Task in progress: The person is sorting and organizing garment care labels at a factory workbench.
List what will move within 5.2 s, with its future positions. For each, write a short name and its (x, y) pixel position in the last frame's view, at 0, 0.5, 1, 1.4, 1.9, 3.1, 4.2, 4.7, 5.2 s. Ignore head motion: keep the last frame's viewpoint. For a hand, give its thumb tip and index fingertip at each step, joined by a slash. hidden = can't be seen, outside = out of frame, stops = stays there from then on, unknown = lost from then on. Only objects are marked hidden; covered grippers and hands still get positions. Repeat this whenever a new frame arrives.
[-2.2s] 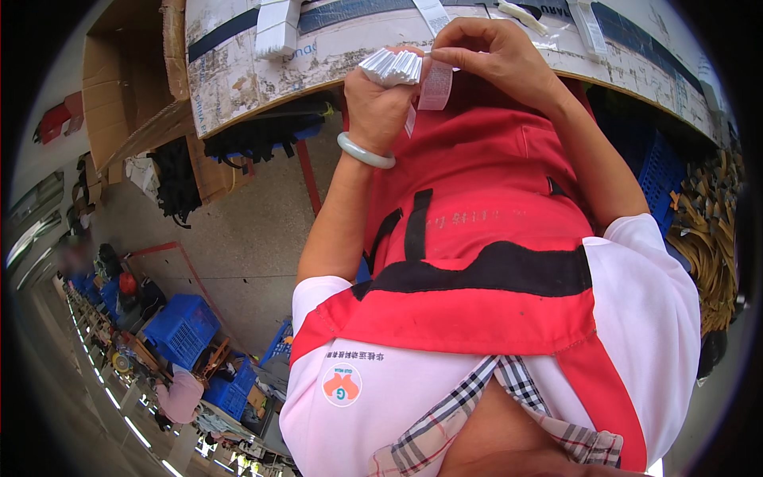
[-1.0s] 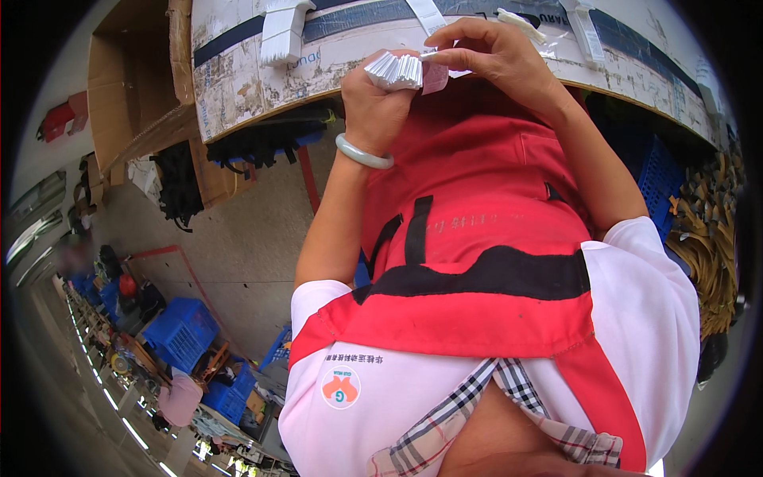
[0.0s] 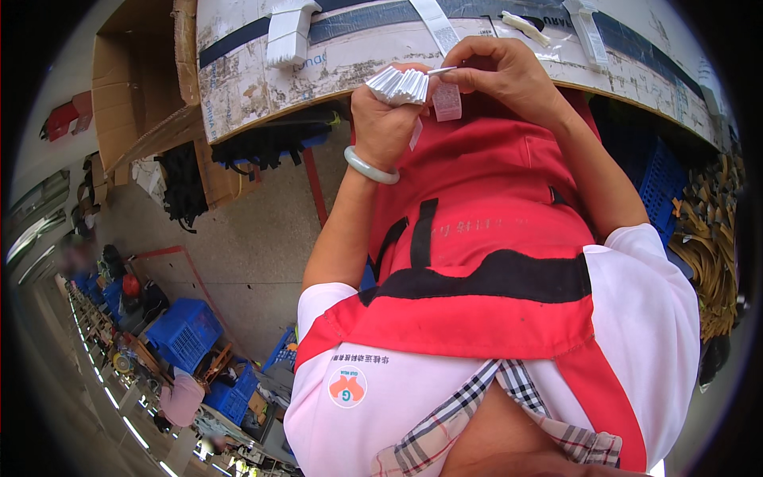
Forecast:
bundle of folded white care labels: (398, 87) (397, 87) (410, 89) (400, 82) (399, 75) (409, 86) (396, 79) (416, 101) (411, 84)
white care label: (446, 97) (455, 113) hidden hidden hidden hidden hidden hidden hidden
white care label: hidden hidden hidden (456, 54) (443, 92) hidden hidden hidden hidden
white care label: hidden hidden hidden hidden hidden (453, 46) (438, 86) (443, 116) hidden
left hand: (437, 86)/(430, 74) (431, 80)/(431, 78) (440, 88)/(440, 83) (438, 84)/(429, 69) (434, 74)/(429, 63) (439, 83)/(440, 79) (432, 74)/(428, 64) (428, 71)/(438, 73) (441, 85)/(439, 79)
right hand: (450, 77)/(448, 73) (458, 97)/(455, 96) (444, 34)/(439, 25) (446, 30)/(446, 23) (451, 60)/(443, 52) (439, 19)/(435, 10) (448, 68)/(441, 62) (433, 75)/(433, 77) (442, 24)/(441, 16)

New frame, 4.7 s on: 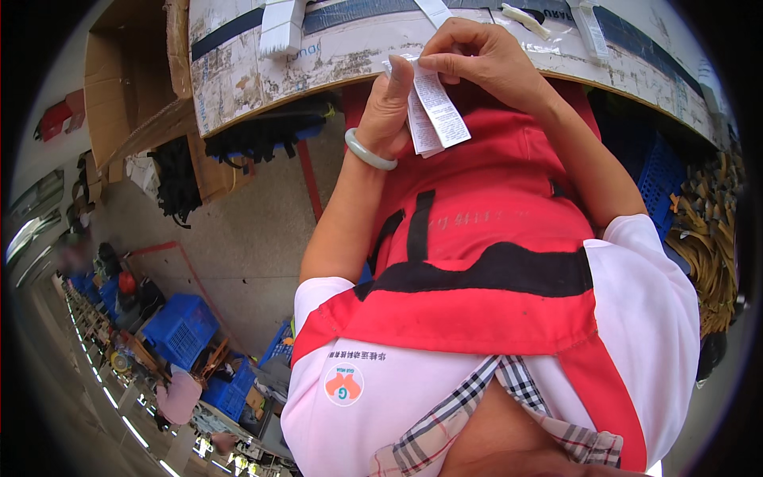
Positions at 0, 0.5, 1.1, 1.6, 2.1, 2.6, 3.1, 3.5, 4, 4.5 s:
bundle of folded white care labels: (411, 91) (406, 74) (395, 65) (398, 72) (400, 73) (410, 89) (407, 82) (405, 77) (396, 25) (404, 41)
stack of long white care labels: (435, 12) (435, 12) (435, 12) (435, 12) (435, 12) (435, 12) (435, 12) (435, 12) (435, 12) (451, 39)
white care label: hidden (456, 39) (440, 86) (433, 84) (436, 94) (431, 114) hidden hidden hidden hidden
left hand: (424, 60)/(434, 62) (437, 75)/(435, 69) (425, 72)/(427, 54) (423, 77)/(423, 59) (427, 78)/(427, 64) (412, 67)/(439, 69) (432, 70)/(436, 64) (435, 75)/(434, 73) (426, 24)/(419, 24) (432, 39)/(428, 34)
right hand: (429, 64)/(430, 66) (438, 14)/(437, 6) (445, 53)/(439, 48) (444, 61)/(440, 57) (445, 65)/(442, 61) (436, 76)/(434, 74) (430, 94)/(416, 63) (513, 13)/(517, 6) (475, 37)/(469, 27) (455, 27)/(455, 20)

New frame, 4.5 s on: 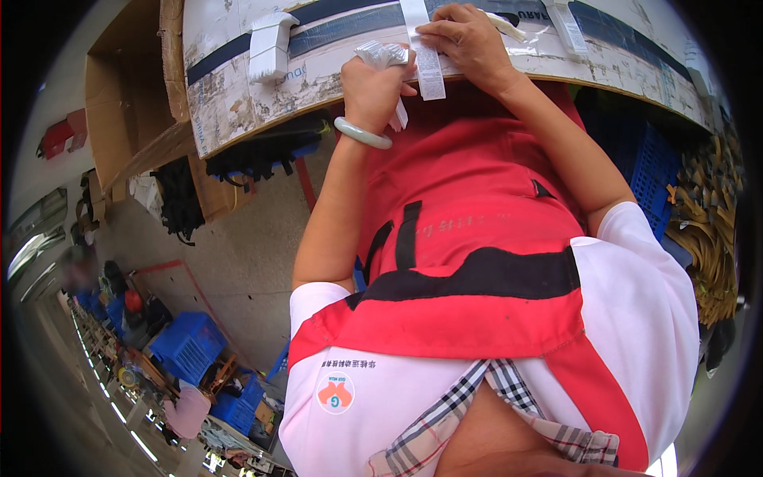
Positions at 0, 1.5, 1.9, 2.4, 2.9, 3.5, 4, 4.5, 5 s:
bundle of folded white care labels: (384, 57) (377, 94) (389, 99) (388, 91) (374, 83) (380, 88) (391, 109) (395, 115) (389, 97)
white care label: hidden (422, 100) (416, 129) hidden hidden hidden hidden hidden hidden
white care label: hidden hidden hidden (427, 57) (414, 77) (424, 104) (415, 127) (414, 132) hidden
left hand: (410, 54)/(407, 49) (411, 93)/(405, 79) (389, 80)/(411, 82) (410, 90)/(415, 81) (398, 88)/(398, 68) (406, 91)/(406, 79) (354, 79)/(417, 81) (369, 84)/(426, 93) (417, 94)/(416, 87)
right hand: (432, 39)/(432, 33) (426, 82)/(426, 77) (417, 97)/(414, 96) (428, 38)/(428, 32) (426, 67)/(417, 58) (424, 76)/(422, 73) (414, 86)/(408, 82) (412, 91)/(408, 87) (424, 35)/(425, 28)

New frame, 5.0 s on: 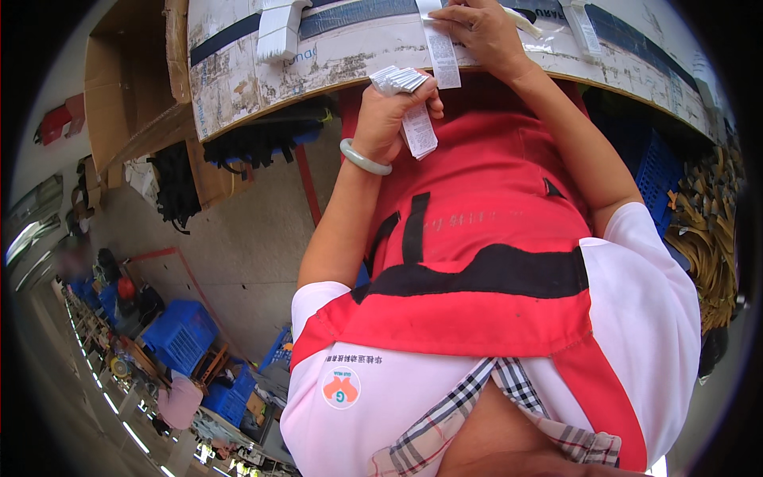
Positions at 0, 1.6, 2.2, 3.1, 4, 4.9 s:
bundle of folded white care labels: (401, 85) (384, 77) (401, 92) (384, 74) (380, 72) (388, 76)
white care label: (441, 48) (425, 95) (423, 119) hidden hidden hidden
white care label: hidden hidden hidden (441, 51) (427, 89) (437, 105)
left hand: (430, 82)/(429, 76) (424, 76)/(416, 64) (390, 66)/(431, 74) (425, 74)/(418, 68) (419, 69)/(415, 61) (424, 78)/(420, 70)
right hand: (438, 25)/(439, 17) (441, 65)/(433, 58) (426, 82)/(427, 82) (436, 25)/(439, 20) (435, 63)/(432, 60) (438, 74)/(436, 75)

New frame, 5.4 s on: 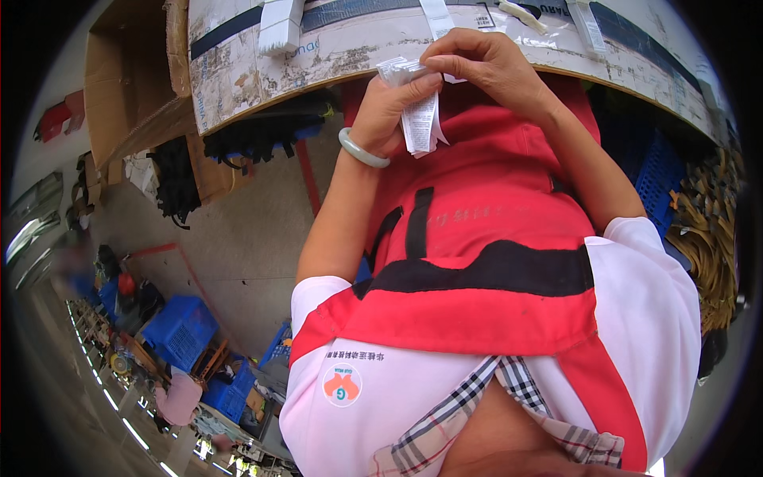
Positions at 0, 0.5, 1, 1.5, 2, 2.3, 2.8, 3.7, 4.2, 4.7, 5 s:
bundle of folded white care labels: (407, 81) (399, 75) (390, 72) (390, 65) (387, 70) (391, 72) (401, 83) (393, 63) (385, 69) (397, 79) (402, 85)
white care label: hidden hidden (446, 51) (440, 93) (429, 89) (435, 91) (426, 112) hidden hidden hidden hidden
white care label: hidden hidden hidden hidden hidden hidden hidden (430, 54) (430, 79) (425, 109) (423, 110)
left hand: (427, 74)/(432, 65) (426, 75)/(427, 69) (428, 74)/(418, 59) (421, 70)/(419, 55) (426, 71)/(421, 59) (429, 72)/(423, 61) (407, 62)/(429, 63) (419, 62)/(413, 46) (421, 69)/(415, 56) (391, 60)/(425, 66) (379, 64)/(435, 70)
right hand: (437, 58)/(431, 54) (511, 9)/(516, 7) (441, 26)/(445, 18) (445, 53)/(437, 46) (445, 60)/(437, 53) (447, 61)/(440, 54) (433, 74)/(430, 73) (439, 50)/(429, 40) (440, 59)/(435, 55) (434, 78)/(433, 78) (428, 66)/(424, 62)

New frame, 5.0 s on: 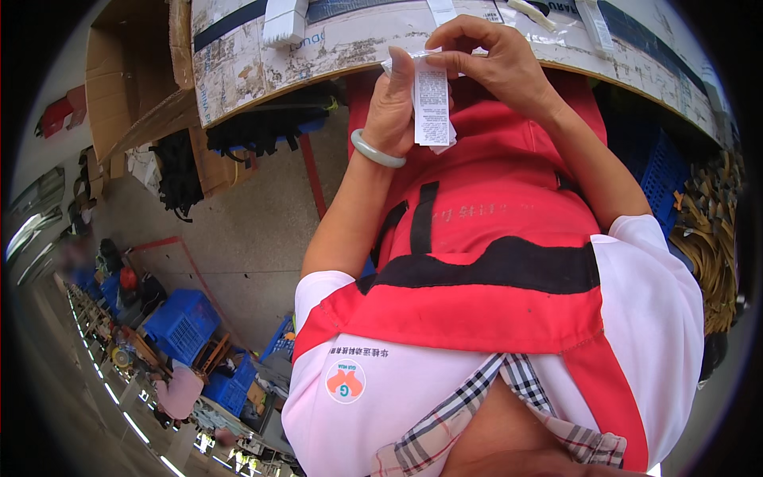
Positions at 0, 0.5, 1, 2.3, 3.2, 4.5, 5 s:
bundle of folded white care labels: (411, 76) (410, 72) (397, 59) (397, 65) hidden (401, 65) (399, 56)
white care label: hidden hidden (454, 38) (439, 67) (440, 72) hidden hidden
left hand: (389, 53)/(445, 62) (440, 69)/(443, 63) (430, 59)/(422, 41) (432, 65)/(426, 50) unknown
right hand: (438, 58)/(433, 53) (441, 43)/(434, 37) (453, 12)/(446, 6) (453, 54)/(446, 46) (451, 58)/(445, 51) (447, 14)/(449, 9) (447, 13)/(450, 7)

